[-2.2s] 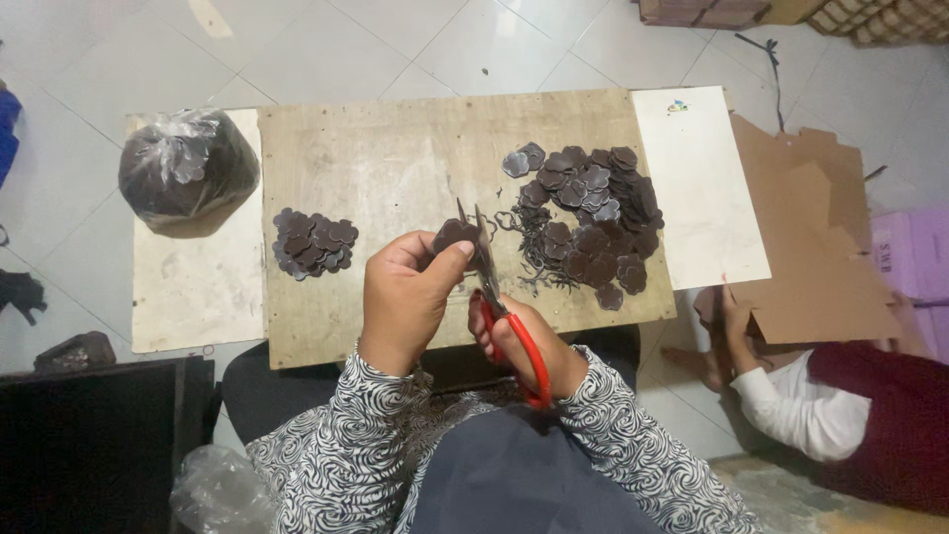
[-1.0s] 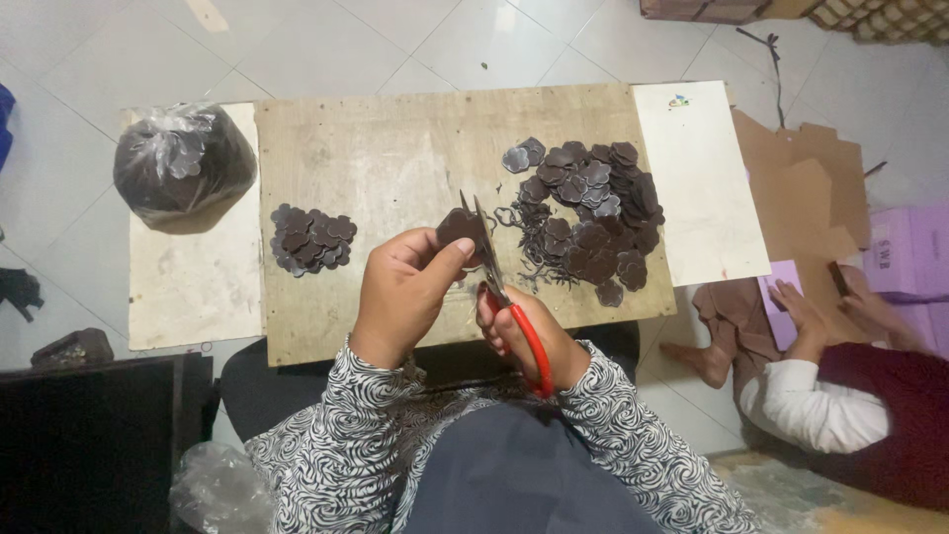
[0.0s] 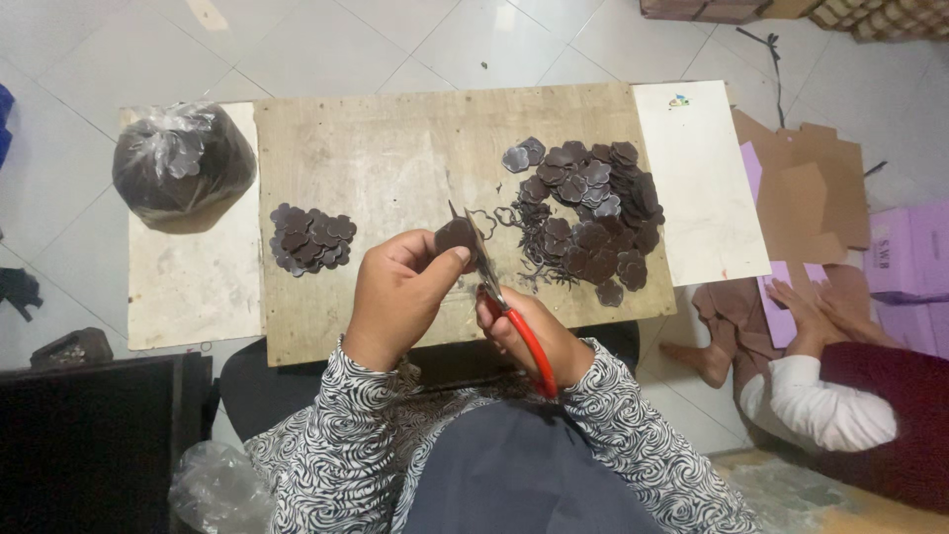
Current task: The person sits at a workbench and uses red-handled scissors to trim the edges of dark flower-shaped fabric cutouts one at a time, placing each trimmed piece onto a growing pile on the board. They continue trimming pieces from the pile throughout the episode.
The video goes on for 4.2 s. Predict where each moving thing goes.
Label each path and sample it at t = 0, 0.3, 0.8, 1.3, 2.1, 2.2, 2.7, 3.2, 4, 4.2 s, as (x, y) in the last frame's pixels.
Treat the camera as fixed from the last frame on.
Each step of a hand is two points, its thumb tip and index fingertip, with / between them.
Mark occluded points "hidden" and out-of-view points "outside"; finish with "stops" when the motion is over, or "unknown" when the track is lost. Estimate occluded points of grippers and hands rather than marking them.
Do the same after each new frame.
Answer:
dark flower-shaped fabric cutout: (457, 240) (458, 242) (459, 242) (460, 240) (463, 240) (465, 240) (470, 255) (466, 249) (479, 250) (478, 253)
left hand: (460, 251)/(464, 260) (462, 256)/(463, 267) (463, 253)/(464, 266) (464, 253)/(466, 262) (464, 248)/(465, 242) (463, 249)/(466, 241) (477, 262)/(476, 264) (473, 254)/(476, 259) (482, 254)/(486, 261) (483, 256)/(486, 263)
right hand: (497, 322)/(488, 328) (500, 333)/(481, 326) (497, 331)/(482, 324) (499, 322)/(483, 324) (506, 317)/(487, 327) (508, 319)/(485, 327) (513, 327)/(480, 326) (511, 321)/(481, 325) (519, 331)/(465, 292) (518, 333)/(466, 303)

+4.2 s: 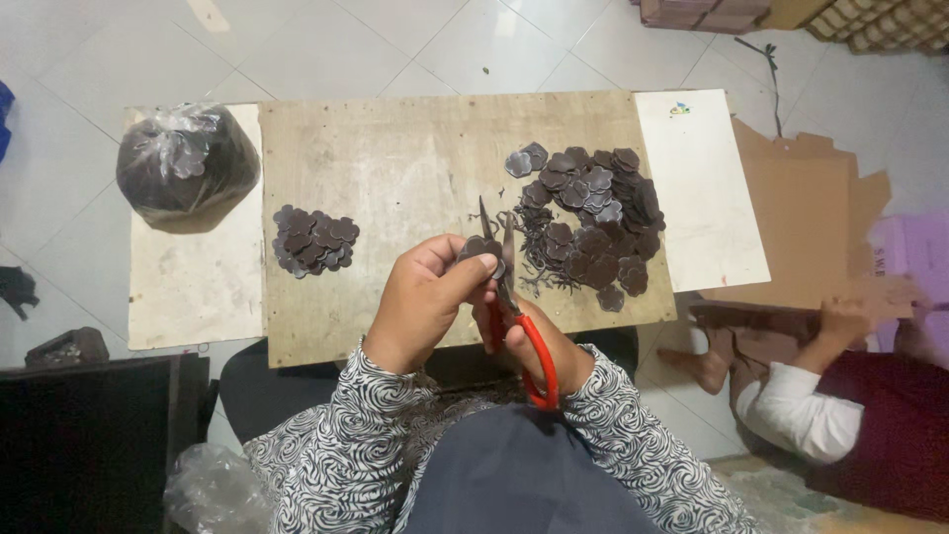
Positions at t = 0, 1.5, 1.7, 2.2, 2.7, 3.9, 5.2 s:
red-handled scissors: (506, 304) (504, 295) (501, 295) (498, 297) (496, 295) (518, 288) (491, 298)
dark flower-shaped fabric cutout: (480, 257) (485, 255) (482, 253) (475, 255) (472, 252) (459, 245) (458, 241)
left hand: (485, 259)/(488, 266) (491, 254)/(488, 263) (489, 254)/(487, 262) (475, 254)/(483, 262) (474, 251)/(481, 257) (466, 254)/(471, 251) (466, 244)/(471, 243)
right hand: (520, 337)/(468, 307) (503, 311)/(478, 316) (498, 306)/(473, 311) (508, 313)/(476, 323) (501, 305)/(477, 320) (515, 310)/(492, 309) (494, 316)/(474, 331)

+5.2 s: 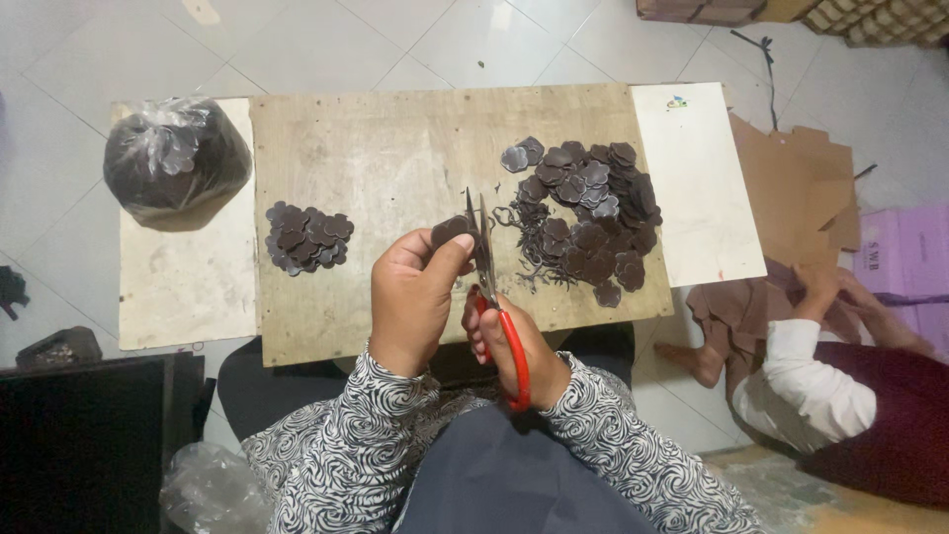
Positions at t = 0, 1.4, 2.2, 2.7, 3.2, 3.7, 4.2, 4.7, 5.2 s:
left hand: (462, 240)/(467, 239) (453, 252)/(438, 231) (455, 252)/(436, 234) (453, 245)/(431, 221) (459, 248)/(432, 229) (453, 244)/(424, 227) (459, 247)/(431, 231) (459, 244)/(431, 231) (464, 247)/(445, 225)
right hand: (490, 313)/(471, 328) (490, 328)/(473, 331) (492, 318)/(486, 344) (492, 317)/(482, 339) (497, 321)/(485, 335) (494, 320)/(485, 337) (493, 328)/(478, 329) stops

